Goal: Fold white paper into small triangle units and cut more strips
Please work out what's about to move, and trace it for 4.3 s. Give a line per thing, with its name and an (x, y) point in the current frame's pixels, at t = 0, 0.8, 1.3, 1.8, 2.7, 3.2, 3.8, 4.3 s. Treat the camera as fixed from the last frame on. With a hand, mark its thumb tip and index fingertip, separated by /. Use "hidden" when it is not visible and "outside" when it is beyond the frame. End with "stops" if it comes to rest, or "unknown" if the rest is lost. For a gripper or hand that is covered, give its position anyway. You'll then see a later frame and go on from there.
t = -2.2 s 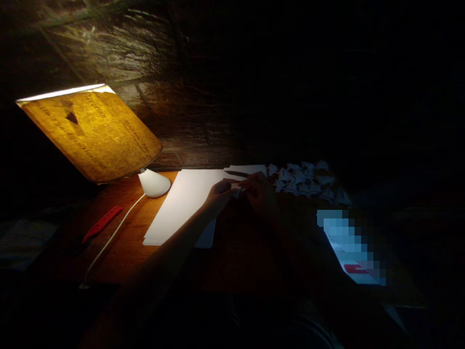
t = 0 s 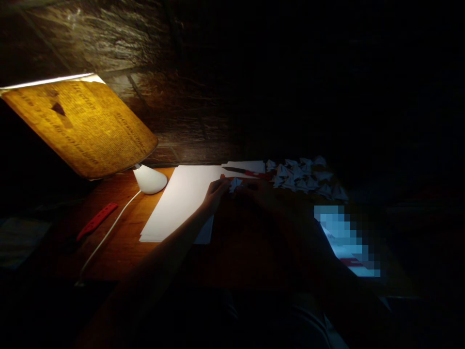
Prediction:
small folded white paper unit: (235, 185) (234, 185) (236, 188) (237, 191) (235, 195) (235, 194) (235, 195) (234, 205)
left hand: (231, 180)/(232, 188) (238, 186)/(231, 201) (239, 189)/(232, 201) (238, 191)/(231, 204) (239, 199)/(233, 204) (240, 199)/(233, 205) (239, 199)/(230, 204) (237, 208)/(229, 208)
right hand: (234, 187)/(241, 193) (232, 186)/(238, 196) (233, 190)/(238, 199) (242, 174)/(239, 196) (231, 190)/(243, 200) (236, 182)/(244, 199) (231, 193)/(242, 200) (230, 197)/(240, 210)

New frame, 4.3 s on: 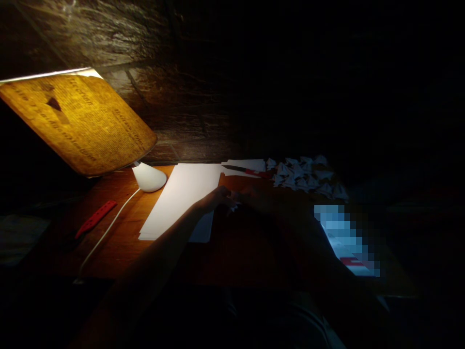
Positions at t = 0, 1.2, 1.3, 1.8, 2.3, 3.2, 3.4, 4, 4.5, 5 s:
small folded white paper unit: (234, 204) (234, 184) (235, 185) (233, 188) (234, 186) (236, 183) (236, 185) (238, 184) (237, 188) (236, 190)
left hand: (237, 206)/(228, 207) (239, 188)/(237, 199) (241, 191)/(239, 201) (233, 181)/(227, 186) (234, 184)/(228, 184) (234, 181)/(222, 185) (235, 182)/(223, 186) (238, 183)/(225, 186) (237, 184)/(229, 187) (233, 180)/(229, 187)
right hand: (230, 196)/(239, 209) (236, 182)/(241, 193) (236, 180)/(243, 190) (233, 184)/(237, 191) (234, 187)/(234, 185) (235, 185)/(237, 184) (234, 186)/(235, 185) (238, 187)/(236, 184) (242, 181)/(239, 185) (243, 193)/(244, 196)

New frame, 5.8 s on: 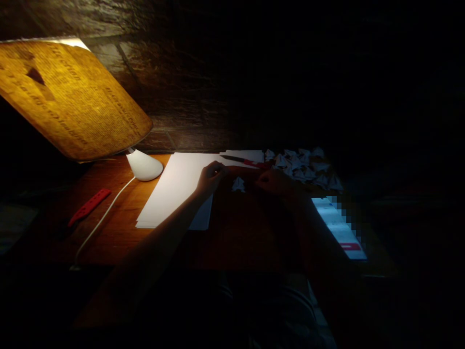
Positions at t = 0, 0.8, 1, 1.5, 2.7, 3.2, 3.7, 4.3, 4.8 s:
small folded white paper unit: (238, 185) (238, 185) (238, 185) (239, 186) (240, 187) (238, 181) (237, 179) (272, 183) hidden
left hand: (226, 170)/(226, 173) (237, 190)/(237, 185) (237, 189)/(237, 187) (238, 189)/(238, 187) (236, 186)/(240, 178) (238, 179)/(233, 182) (237, 179)/(230, 183) (235, 178)/(233, 181) (233, 178)/(233, 181)
right hand: (255, 184)/(258, 190) (254, 187)/(256, 191) (254, 187)/(256, 191) (254, 186)/(256, 191) (247, 183)/(243, 180) (240, 179)/(241, 179) (237, 179)/(237, 175) (274, 179)/(273, 175) unknown

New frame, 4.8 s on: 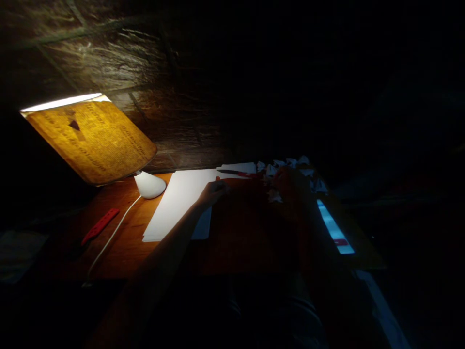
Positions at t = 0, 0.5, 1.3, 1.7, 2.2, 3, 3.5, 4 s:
left hand: (229, 189)/(229, 192) (194, 173)/(197, 177) (185, 222)/(189, 192) (186, 221)/(188, 192) (187, 221)/(189, 193) (186, 218)/(184, 189) stops

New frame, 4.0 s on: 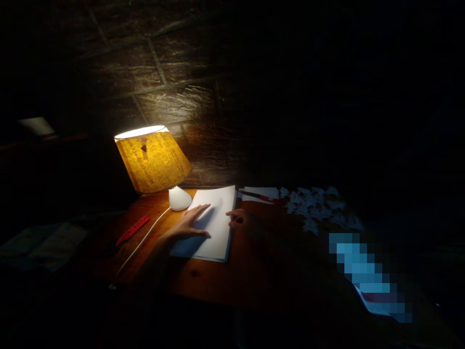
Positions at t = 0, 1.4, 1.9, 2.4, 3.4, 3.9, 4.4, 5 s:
white paper sheet: (209, 223) (250, 212) (252, 211) (252, 212) (254, 222) (253, 224) (251, 236) (246, 212)
left hand: (208, 235)/(210, 207) (235, 202)/(236, 199) (235, 204)/(237, 200) (234, 206)/(236, 195) (229, 207)/(233, 202) (224, 206)/(216, 211) (224, 205)/(216, 214) (217, 192)/(225, 193)

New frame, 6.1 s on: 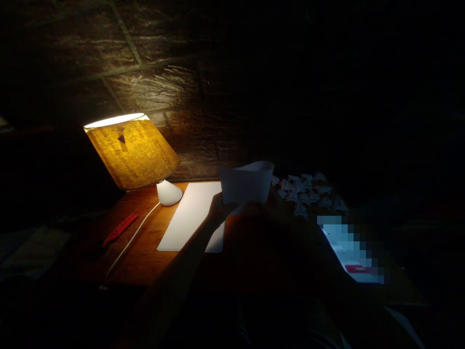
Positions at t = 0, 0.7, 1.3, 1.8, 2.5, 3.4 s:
left hand: (241, 203)/(237, 197) (241, 202)/(237, 201) (241, 197)/(238, 199) stops

